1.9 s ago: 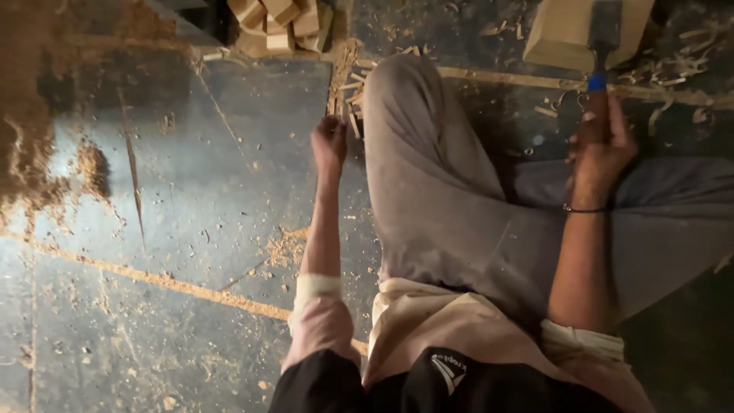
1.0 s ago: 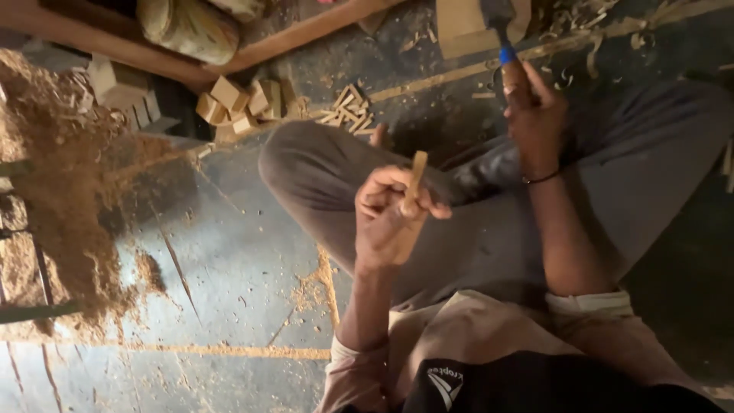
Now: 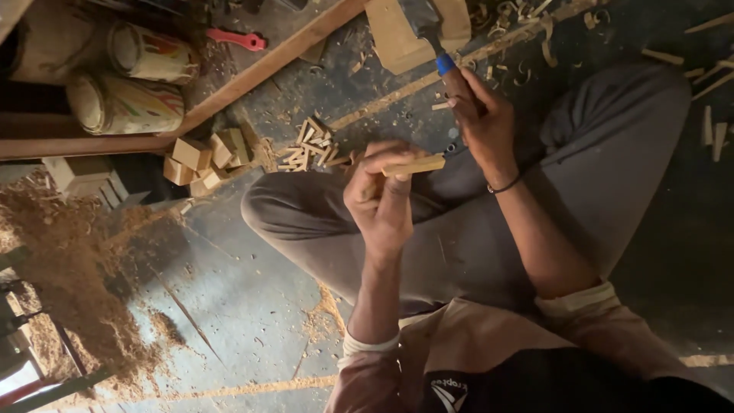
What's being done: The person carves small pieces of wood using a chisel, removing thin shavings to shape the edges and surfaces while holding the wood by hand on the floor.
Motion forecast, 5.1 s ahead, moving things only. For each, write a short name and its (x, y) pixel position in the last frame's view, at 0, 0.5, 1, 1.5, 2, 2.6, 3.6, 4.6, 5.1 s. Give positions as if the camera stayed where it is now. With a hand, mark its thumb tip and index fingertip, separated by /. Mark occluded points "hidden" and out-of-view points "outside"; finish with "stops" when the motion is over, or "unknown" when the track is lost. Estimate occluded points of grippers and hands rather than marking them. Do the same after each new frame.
chisel with blue collar: (445, 64) (468, 52) (477, 49) (449, 85) (440, 88) (440, 71) (476, 64) (466, 65) (454, 68)
small wooden peg: (414, 166) (405, 33) outside outside (412, 5) hidden hidden (565, 72) (646, 82)
left hand: (408, 166)/(411, 156) (399, 39)/(401, 36) outside outside (415, 17)/(374, 21) (423, 8)/(379, 23) (405, 8)/outside (561, 91)/(585, 80) (654, 119)/(680, 81)
right hand: (450, 99)/(457, 70) (474, 90)/(485, 61) (484, 88)/(496, 59) (460, 120)/(469, 89) (449, 121)/(456, 92) (447, 100)/(452, 71) (483, 107)/(493, 78) (462, 101)/(468, 90) (455, 102)/(466, 77)

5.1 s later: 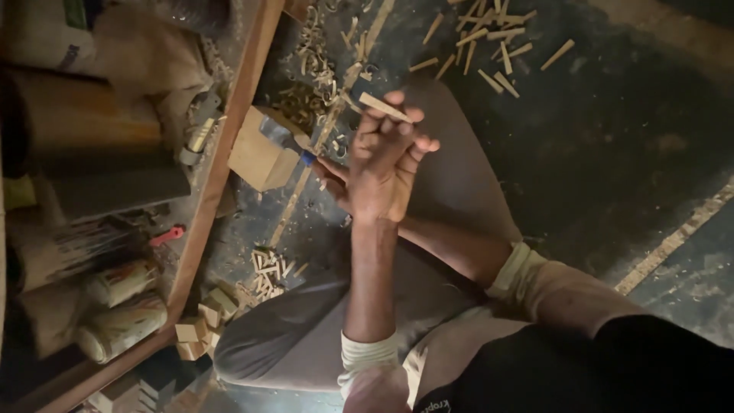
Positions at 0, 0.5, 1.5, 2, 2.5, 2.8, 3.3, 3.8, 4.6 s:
chisel with blue collar: (307, 157) (313, 161) (346, 157) (350, 157) (356, 155) (343, 153) (327, 144) (317, 159) (313, 172)
small wooden peg: (385, 108) (426, 74) hidden hidden hidden hidden hidden hidden hidden
small wooden peg: hidden hidden hidden (334, 218) (334, 218) (336, 207) (263, 140) (263, 119) hidden
left hand: (404, 128)/(398, 97) (439, 83)/(443, 71) (322, 240)/(320, 240) (305, 224)/(304, 224) (339, 214)/(334, 205) (338, 205)/(336, 195) (276, 133)/(272, 130) (275, 122)/(275, 125) (274, 123)/(253, 135)
right hand: (328, 176)/(320, 156) (333, 186)/(318, 157) (349, 168)/(345, 145) (350, 168)/(346, 142) (352, 163)/(349, 147) (346, 165)/(341, 138) (346, 168)/(343, 143) (339, 179)/(331, 152) (334, 193)/(328, 169)

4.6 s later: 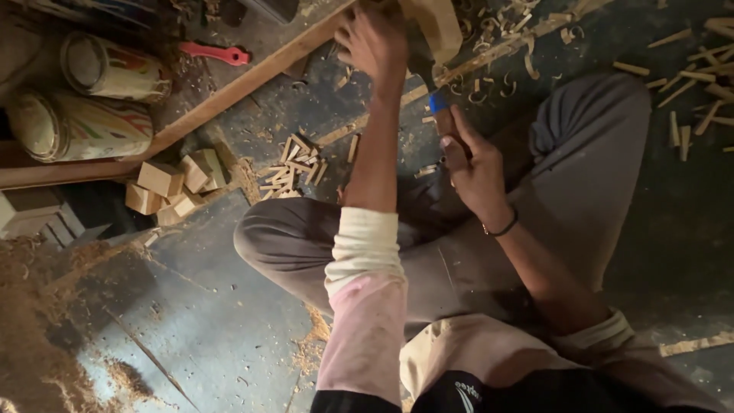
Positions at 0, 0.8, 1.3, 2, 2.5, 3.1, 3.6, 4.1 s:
chisel with blue collar: (437, 102) (437, 77) (469, 90) (456, 107) (437, 122) (432, 85) (443, 126) (440, 119)
small wooden peg: hidden hidden (396, 2) outside (395, 29) hidden hidden hidden
left hand: (394, 9)/(358, 5) (402, 37)/(365, 36) (406, 17)/(391, 9) (395, 3)/outside (401, 45)/(352, 49) (408, 31)/(361, 35) (399, 57)/(358, 64) (396, 52)/(358, 58)
right hand: (446, 141)/(453, 110) (447, 107)/(449, 71) (480, 134)/(487, 98) (469, 143)/(474, 109) (449, 152)/(455, 121) (445, 133)/(450, 97) (454, 165)/(461, 131) (449, 158)/(455, 125)

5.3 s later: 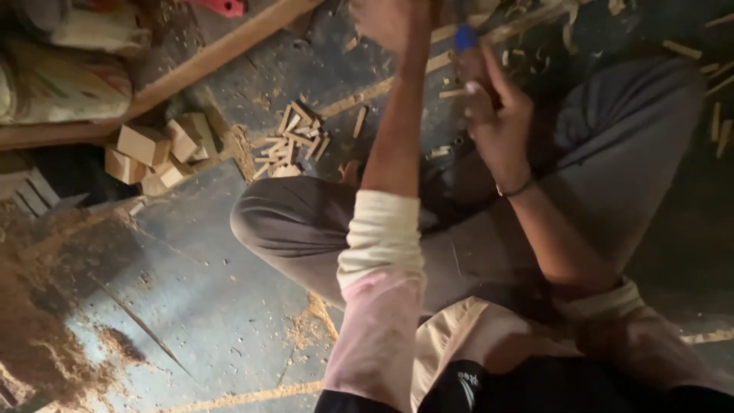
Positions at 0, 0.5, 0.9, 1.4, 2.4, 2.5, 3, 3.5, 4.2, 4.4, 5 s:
chisel with blue collar: (464, 38) (511, 31) (462, 55) outside (501, 21) (490, 25) (472, 24) (466, 3) (509, 49) (499, 53) (485, 15)
small wooden peg: hidden hidden outside (480, 102) (469, 23) (487, 27) (641, 56) outside hidden hidden hidden
small wooden peg: (360, 120) (360, 120) (360, 120) (360, 120) (360, 120) (360, 120) (360, 120) (360, 120) (360, 120) (367, 99) (393, 13)
left hand: outside outside outside (467, 108)/(469, 92) (458, 32)/(452, 30) (474, 37)/(469, 28) (616, 64)/(620, 48) outside (359, 109)/(351, 102) (361, 98)/(349, 97) (394, 13)/(389, 0)
right hand: (472, 85)/(485, 42) (512, 83)/(530, 40) (470, 100)/(482, 60) (554, 27)/outside (497, 70)/(523, 31) (487, 74)/(510, 33) (475, 82)/(476, 64) (481, 88)/(490, 59) (498, 71)/(521, 29) (490, 76)/(506, 31) (488, 66)/(495, 31)

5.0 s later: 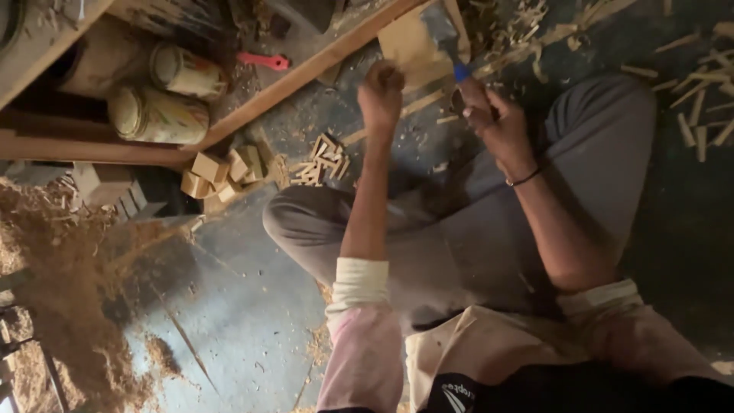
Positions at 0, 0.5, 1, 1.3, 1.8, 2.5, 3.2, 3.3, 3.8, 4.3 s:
chisel with blue collar: (461, 72) (458, 61) (469, 59) (465, 69) (460, 70) (455, 89) (443, 97) (443, 96) (439, 78) (444, 87)
small wooden peg: (390, 72) outside outside outside outside outside (393, 4) (399, 3) hidden hidden
left hand: (397, 75)/(394, 67) (399, 8)/(395, 14) (389, 16)/(390, 7) (395, 21)/(411, 5) (396, 21)/(392, 25) (403, 4)/(391, 4) (413, 4)/(376, 8) (415, 4)/(377, 8) (416, 38)/(376, 51) (405, 31)/(383, 45)
right hand: (466, 108)/(472, 83) (468, 102)/(473, 87) (475, 100)/(481, 79) (473, 107)/(478, 85) (468, 111)/(476, 85) (466, 128)/(474, 98) (450, 131)/(458, 102) (451, 132)/(460, 103) (445, 115)/(453, 89) (450, 127)/(460, 94)

